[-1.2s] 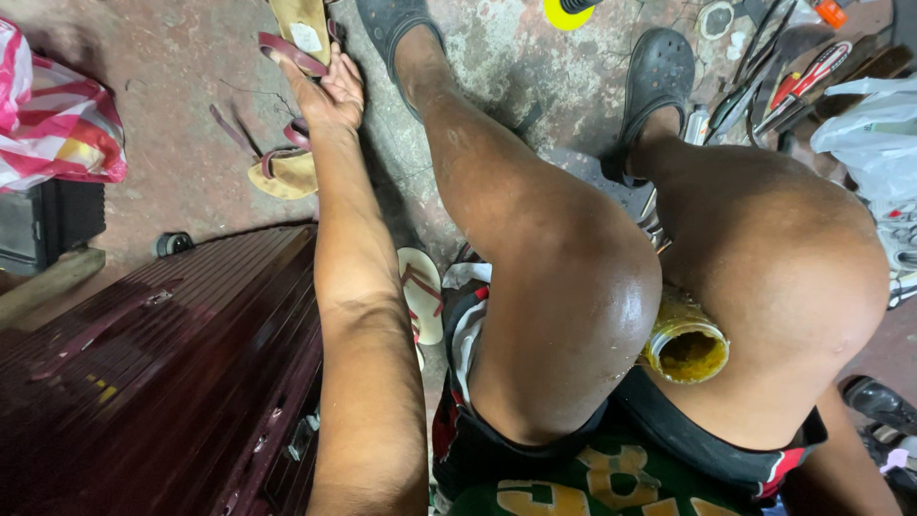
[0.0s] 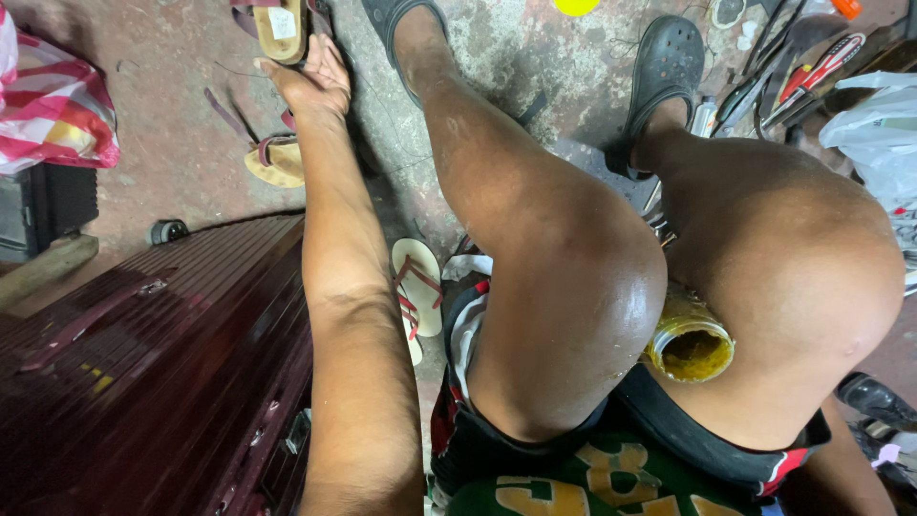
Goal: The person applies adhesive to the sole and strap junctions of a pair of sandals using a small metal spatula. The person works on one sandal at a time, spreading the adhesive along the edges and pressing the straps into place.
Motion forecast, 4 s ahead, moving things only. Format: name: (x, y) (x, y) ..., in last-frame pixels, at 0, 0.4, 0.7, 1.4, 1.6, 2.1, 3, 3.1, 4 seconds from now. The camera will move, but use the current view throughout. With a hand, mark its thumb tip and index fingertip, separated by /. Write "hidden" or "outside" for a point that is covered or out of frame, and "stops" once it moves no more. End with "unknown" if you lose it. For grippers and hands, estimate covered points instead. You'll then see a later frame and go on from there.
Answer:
tan sandal with maroon straps and white sticker: (279, 17) outside stops
open jar of yellow adhesive: (688, 337) (688, 337) (688, 337) (688, 337) (688, 337) (626, 368) (668, 278) (701, 289) (637, 275)
left hand: (235, 52)/(316, 17) (239, 51)/(325, 19) (245, 31)/(308, 41) (630, 402)/(621, 290) (636, 375)/(693, 290) (583, 364)/(631, 325) (628, 288)/(664, 198) (645, 299)/(704, 220) (600, 303)/(602, 225)
right hand: (741, 285)/(780, 267) (750, 268)/(772, 257) (772, 278)/(784, 253) (705, 257)/(699, 246) (695, 248)/(686, 239) (712, 231)/(704, 237) (710, 224)/(703, 217) (725, 221)/(718, 214) (710, 34)/outside

